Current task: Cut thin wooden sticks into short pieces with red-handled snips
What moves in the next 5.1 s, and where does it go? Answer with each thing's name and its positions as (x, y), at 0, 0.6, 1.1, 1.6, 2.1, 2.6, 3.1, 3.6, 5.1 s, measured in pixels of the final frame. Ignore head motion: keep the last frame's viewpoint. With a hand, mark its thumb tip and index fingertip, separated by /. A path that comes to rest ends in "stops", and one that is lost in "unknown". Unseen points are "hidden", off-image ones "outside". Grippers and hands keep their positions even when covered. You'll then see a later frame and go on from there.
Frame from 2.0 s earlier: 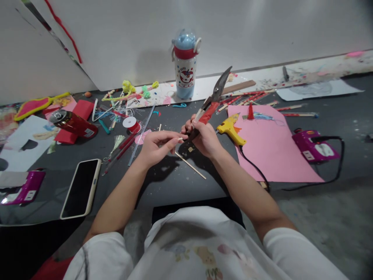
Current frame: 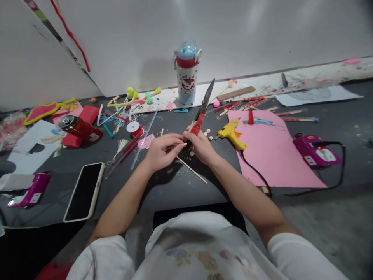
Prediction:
red-handled snips: (200, 117) (197, 118) (190, 118) (192, 119) (200, 114) (200, 111) (198, 110) (198, 111) (188, 121)
short thin wooden stick: (184, 144) (181, 141) (174, 138) (174, 140) hidden hidden hidden hidden hidden
left hand: (184, 146)/(185, 146) (184, 141)/(183, 145) (174, 138)/(175, 141) (174, 140)/(175, 145) (169, 128)/(170, 134) (167, 111)/(167, 109) (170, 111)/(169, 110) (170, 110)/(170, 110) (171, 133)/(162, 137)
right hand: (184, 132)/(187, 131) (183, 132)/(187, 131) (192, 123)/(185, 135) (190, 126)/(186, 135) (197, 118)/(192, 129) (197, 119)/(191, 127) (194, 121)/(194, 131) (194, 121)/(193, 130) (187, 126)/(187, 137)

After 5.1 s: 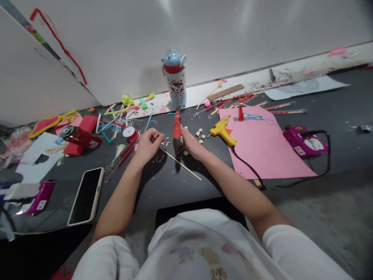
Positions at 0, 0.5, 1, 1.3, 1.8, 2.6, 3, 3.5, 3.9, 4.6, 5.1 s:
red-handled snips: (177, 122) (166, 132) (162, 144) (162, 146) (162, 146) (158, 147) (161, 141) (161, 139) (162, 137) (163, 141) (161, 145)
short thin wooden stick: hidden hidden (136, 126) (141, 128) (144, 129) (144, 130) hidden hidden hidden (141, 127) (143, 131)
left hand: (163, 135)/(155, 139) (138, 128)/(139, 125) (135, 127)/(136, 129) (140, 129)/(141, 129) (142, 130)/(144, 131) (144, 130)/(145, 132) (148, 133)/(154, 132) (165, 151)/(167, 135) (168, 150)/(167, 134) (143, 132)/(143, 123) (141, 131)/(144, 131)
right hand: (177, 127)/(178, 138) (166, 146)/(168, 151) (164, 152)/(167, 155) (165, 155)/(165, 159) (165, 154)/(165, 159) (163, 160)/(164, 159) (165, 156)/(164, 151) (164, 154)/(164, 146) (162, 158)/(164, 143) (163, 160)/(167, 151) (162, 166)/(166, 154)

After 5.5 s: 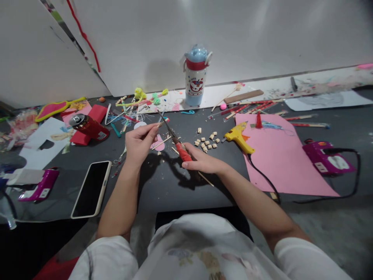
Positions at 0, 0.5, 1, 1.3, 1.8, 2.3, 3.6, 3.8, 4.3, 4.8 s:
red-handled snips: (178, 145) (177, 144) (177, 145) (177, 144) (178, 135) (178, 134) (174, 147) (173, 147) (174, 146) (172, 149)
short thin wooden stick: (161, 124) (162, 123) (163, 124) (162, 123) hidden hidden (158, 131) (157, 131) (159, 129) (154, 132)
left hand: (158, 128)/(158, 124) (157, 128)/(160, 124) (157, 128)/(159, 126) (156, 126)/(159, 124) (186, 145)/(189, 139) (187, 145)/(188, 139) (156, 132)/(158, 133) (155, 132)/(158, 133) (158, 130)/(158, 132) (155, 133)/(157, 136)
right hand: (180, 165)/(181, 154) (180, 165)/(181, 155) (180, 165)/(184, 157) (180, 161)/(184, 157) (179, 152)/(178, 148) (179, 153)/(179, 151) (176, 169)/(182, 159) (176, 168)/(183, 160) (177, 164)/(183, 159) (176, 171)/(182, 159)

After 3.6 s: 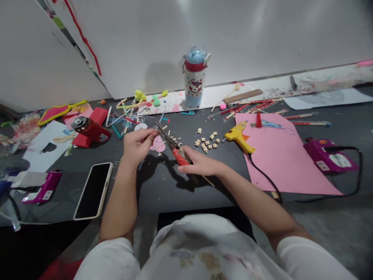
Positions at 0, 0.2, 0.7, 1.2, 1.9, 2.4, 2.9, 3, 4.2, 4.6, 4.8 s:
red-handled snips: (174, 148) (173, 148) (174, 146) (172, 150) (172, 149) (171, 151) (175, 143) (175, 142) (173, 145) (181, 133) (184, 129)
left hand: (156, 134)/(158, 134) (155, 133)/(158, 134) (158, 131)/(158, 134) (155, 134)/(158, 137) (158, 133)/(155, 139) (157, 136)/(155, 142) (161, 131)/(161, 133) (161, 132)/(160, 130) (158, 132)/(160, 136) stops
right hand: (176, 170)/(183, 160) (176, 169)/(183, 160) (177, 164)/(183, 160) (177, 172)/(182, 160) (176, 168)/(183, 160) (177, 171)/(181, 159) (177, 159)/(184, 160) (177, 157)/(184, 161) (178, 165)/(185, 161) (183, 148)/(187, 150) (184, 146)/(187, 148)

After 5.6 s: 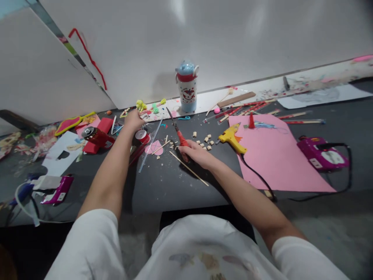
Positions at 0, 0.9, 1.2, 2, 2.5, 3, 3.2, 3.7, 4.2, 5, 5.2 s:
red-handled snips: (178, 132) (178, 131) (179, 131) (176, 134) (173, 135) (190, 128) stops
right hand: (178, 148)/(183, 152) (178, 147)/(184, 151) (179, 146)/(184, 150) (182, 140)/(182, 151) (178, 145)/(178, 153) (191, 134)/(187, 139) stops

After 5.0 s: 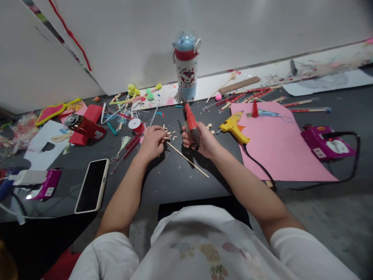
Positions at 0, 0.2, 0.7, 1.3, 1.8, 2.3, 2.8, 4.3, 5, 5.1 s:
red-handled snips: (188, 113) (188, 113) (183, 116) (173, 123) (162, 138) (160, 141) (159, 142) (167, 133) stops
small wooden stick piece: hidden hidden (168, 139) (157, 125) (146, 120) (146, 126) (144, 127) (160, 113) stops
left hand: (161, 142)/(169, 140) (162, 143)/(171, 141) (165, 141)/(167, 138) (158, 129)/(160, 131) (148, 123)/(151, 133) (150, 126)/(150, 135) (148, 127)/(148, 138) (176, 146)/(174, 134) stops
right hand: (190, 122)/(186, 129) (190, 124)/(186, 129) (185, 125)/(184, 134) (176, 131)/(177, 143) (171, 143)/(176, 152) (171, 146)/(173, 153) (170, 151)/(175, 156) (169, 156)/(167, 148) (170, 156)/(167, 151) (170, 156)/(167, 151)

